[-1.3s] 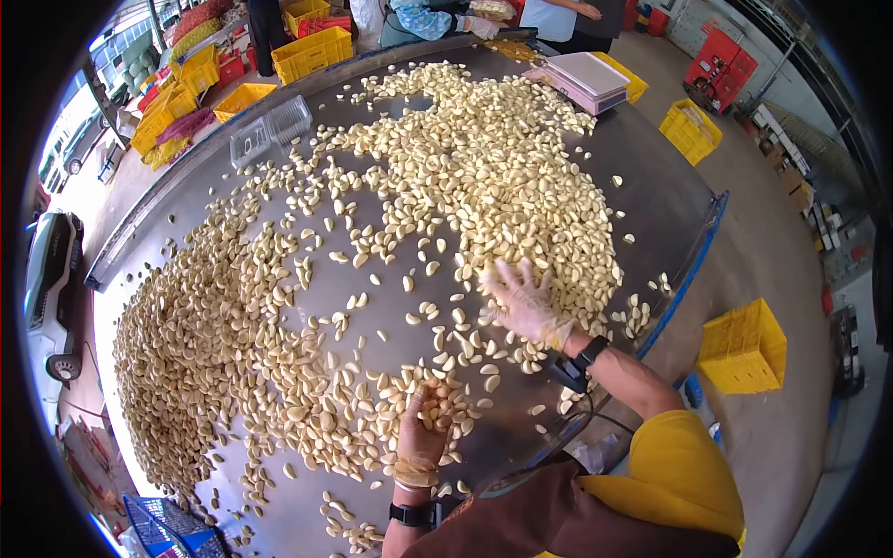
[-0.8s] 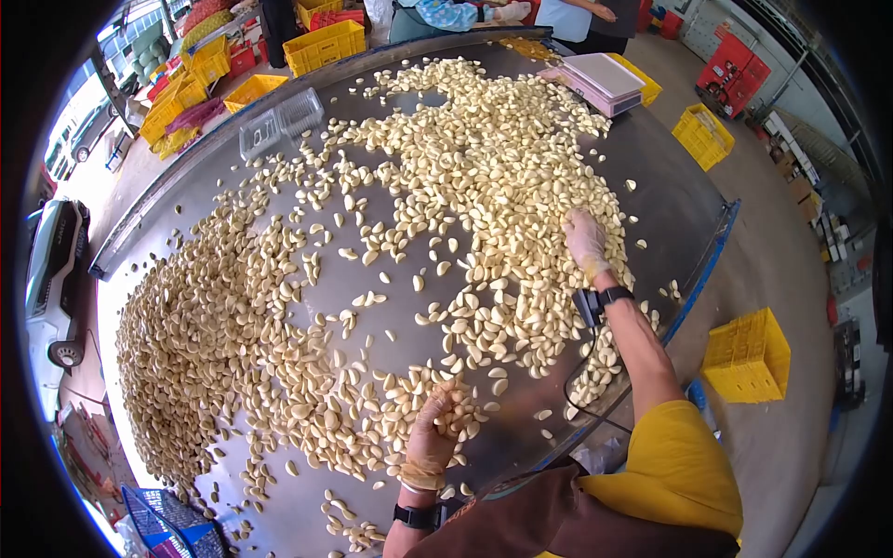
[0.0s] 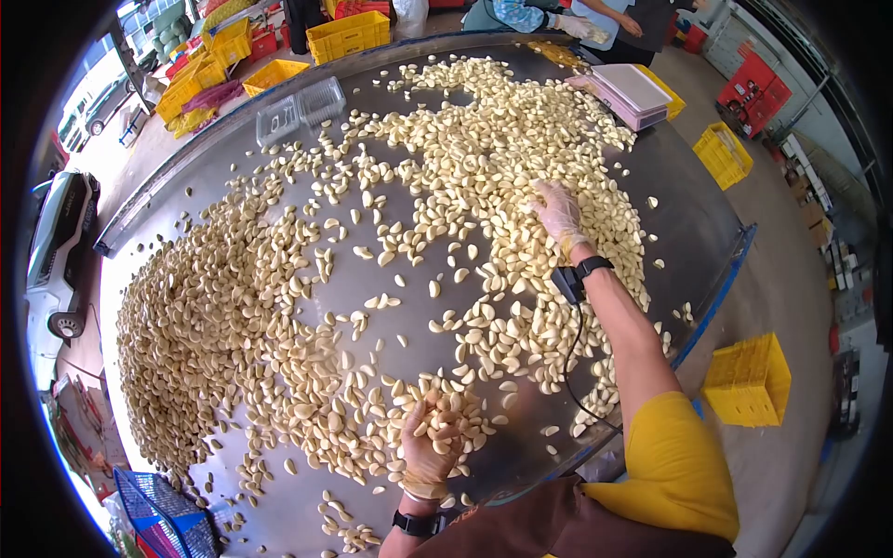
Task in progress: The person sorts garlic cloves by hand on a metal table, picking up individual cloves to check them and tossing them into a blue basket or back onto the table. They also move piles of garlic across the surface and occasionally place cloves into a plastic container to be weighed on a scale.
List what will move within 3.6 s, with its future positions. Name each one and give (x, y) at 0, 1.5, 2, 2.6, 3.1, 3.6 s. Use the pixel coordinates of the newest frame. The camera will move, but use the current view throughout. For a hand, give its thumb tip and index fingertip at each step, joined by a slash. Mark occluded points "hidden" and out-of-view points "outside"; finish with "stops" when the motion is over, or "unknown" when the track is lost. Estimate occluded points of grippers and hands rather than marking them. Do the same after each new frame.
handful of garlic cloves: (441, 421) (424, 425) (392, 420) (396, 422) (394, 424) (387, 423)
left hand: (420, 403)/(434, 397) (403, 401)/(424, 404) (370, 411)/(385, 404) (405, 425)/(385, 402) (369, 411)/(379, 397) (366, 408)/(385, 406)
right hand: (536, 195)/(538, 185) (478, 251)/(472, 226) (388, 124)/(391, 122) (355, 218)/(343, 218) (320, 216)/(310, 200) (342, 158)/(340, 156)

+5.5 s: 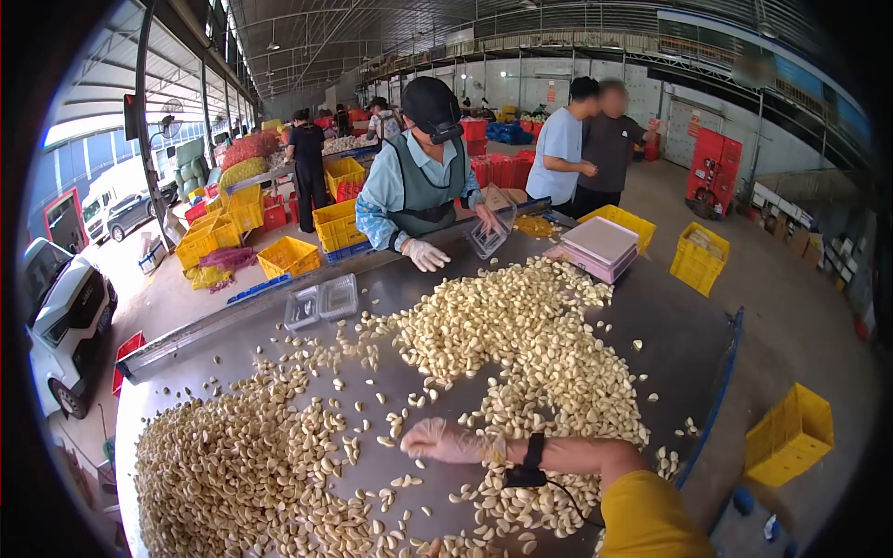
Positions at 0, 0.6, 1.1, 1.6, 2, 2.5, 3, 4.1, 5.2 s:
left hand: outside/(437, 555) outside unknown
right hand: (414, 488)/(409, 482) outside outside (598, 503)/(593, 455) (542, 422)/(537, 388) (541, 545)/(512, 543) (543, 394)/(534, 369) (518, 504)/(495, 503) (216, 474)/(206, 446)

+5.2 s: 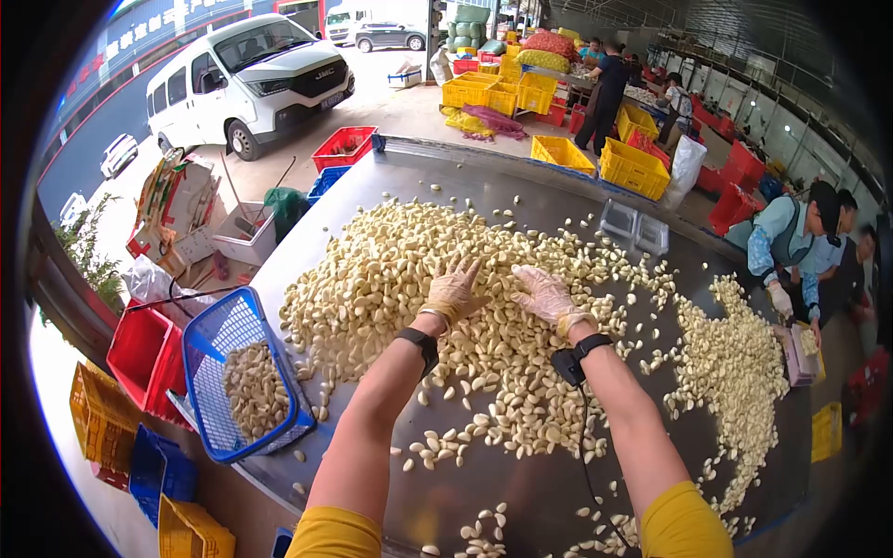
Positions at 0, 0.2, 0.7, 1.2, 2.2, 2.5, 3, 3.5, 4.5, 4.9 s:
handful of garlic cloves: hidden hidden hidden hidden (573, 496) (553, 490) (536, 481) (537, 479) (532, 470) (528, 471)
left hand: (490, 302)/(479, 260) (502, 298)/(496, 265) (554, 470)/(571, 431) (514, 537)/(536, 506) (572, 479)/(584, 482) (555, 474)/(569, 475) (537, 465)/(549, 456) (536, 463)/(548, 457) (526, 456)/(539, 447) (526, 460)/(535, 449)
right hand: (512, 299)/(516, 269) (506, 286)/(515, 268) (580, 469)/(584, 436) (640, 515)/(636, 496) (621, 442)/(621, 434) (588, 456)/(586, 446) (563, 397)/(563, 394) (563, 407)/(562, 402) (546, 414)/(542, 408) (548, 400)/(544, 393)

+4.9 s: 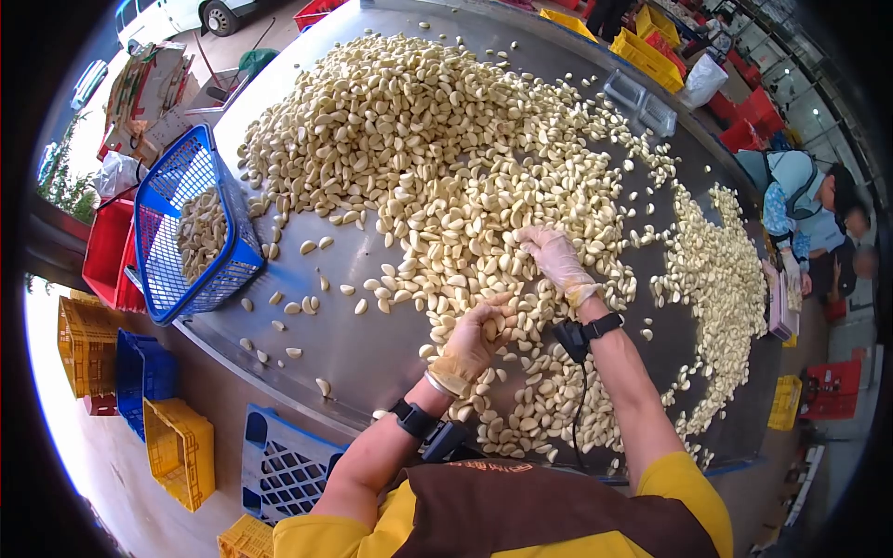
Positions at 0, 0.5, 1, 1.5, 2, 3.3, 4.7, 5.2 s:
handful of garlic cloves: (497, 324) (501, 324) (527, 346) (487, 318) (504, 327) (505, 338) (505, 339) (513, 341)
left hand: (496, 309)/(507, 298) (502, 296)/(518, 297) (534, 327)/(539, 343) (481, 293)/(489, 291) (502, 304)/(516, 305) (491, 313)/(513, 320) (504, 313)/(514, 319) (513, 316)/(525, 320)
right hand: (527, 244)/(523, 235) (513, 236)/(510, 228) (544, 333)/(544, 317) (538, 247)/(532, 239) (536, 296)/(533, 288) (520, 309)/(519, 302) (597, 308)/(597, 300) (574, 346)/(576, 341)

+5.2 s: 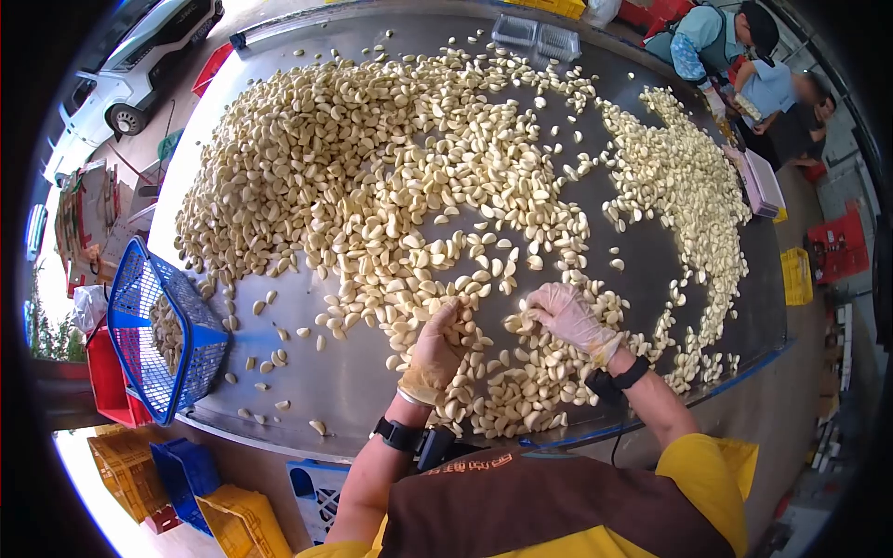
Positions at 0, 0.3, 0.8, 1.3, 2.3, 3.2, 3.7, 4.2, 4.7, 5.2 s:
handful of garlic cloves: (462, 326) (463, 329) (465, 330) (467, 333) (458, 320) (453, 322) (458, 321) (456, 322) (461, 327) (391, 318)
left hand: (452, 302)/(467, 301) (453, 305)/(467, 304) (455, 305)/(472, 304) (458, 307)/(477, 306) (446, 300)/(461, 290) (440, 300)/(455, 292) (445, 300)/(462, 287) (443, 300)/(459, 289) (450, 303)/(469, 294) (365, 286)/(381, 279)
right hand: (535, 306)/(535, 300) (528, 311)/(518, 305) (532, 324)/(524, 314) (523, 331)/(517, 322) (539, 271)/(529, 248) (477, 204)/(478, 205) (500, 263)/(498, 226) (548, 319)/(534, 299) (496, 167)/(504, 164) (598, 259)/(596, 248)

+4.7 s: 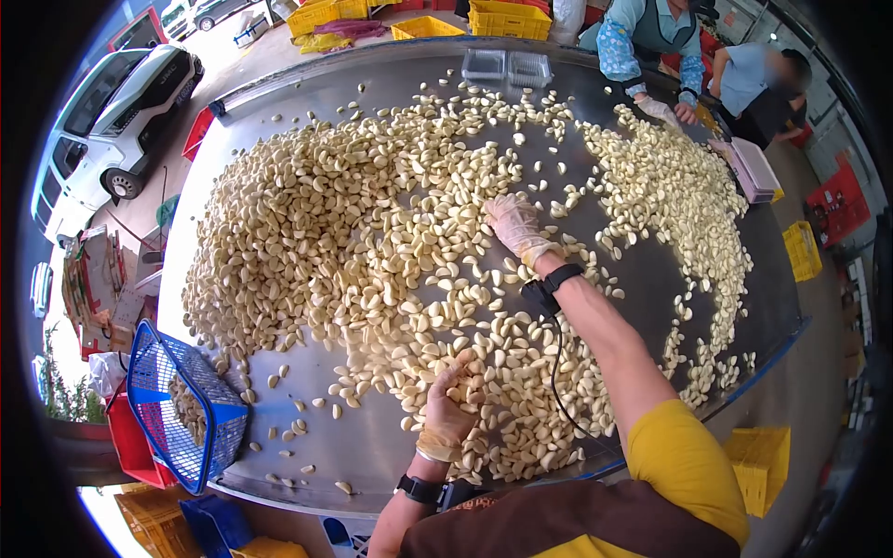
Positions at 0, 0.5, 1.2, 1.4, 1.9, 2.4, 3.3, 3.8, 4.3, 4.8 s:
handful of garlic cloves: (466, 386) (396, 391) hidden hidden hidden hidden hidden hidden hidden hidden
left hand: (452, 366)/(469, 354) (367, 365)/(381, 356) (207, 386)/(186, 363) (506, 453)/(526, 419) (574, 335)/(575, 287) (633, 380)/(641, 350) (634, 337)/(642, 335) (627, 334)/(637, 333) (637, 331)/(644, 329) (612, 330)/(626, 329)
right hand: (482, 218)/(490, 214) (594, 299)/(591, 287) (574, 369)/(572, 357) (598, 376)/(601, 367) (656, 337)/(654, 331) (682, 352)/(682, 340) (675, 261)/(677, 260) (669, 261)/(667, 255) (673, 232)/(671, 232) (626, 238)/(624, 219)

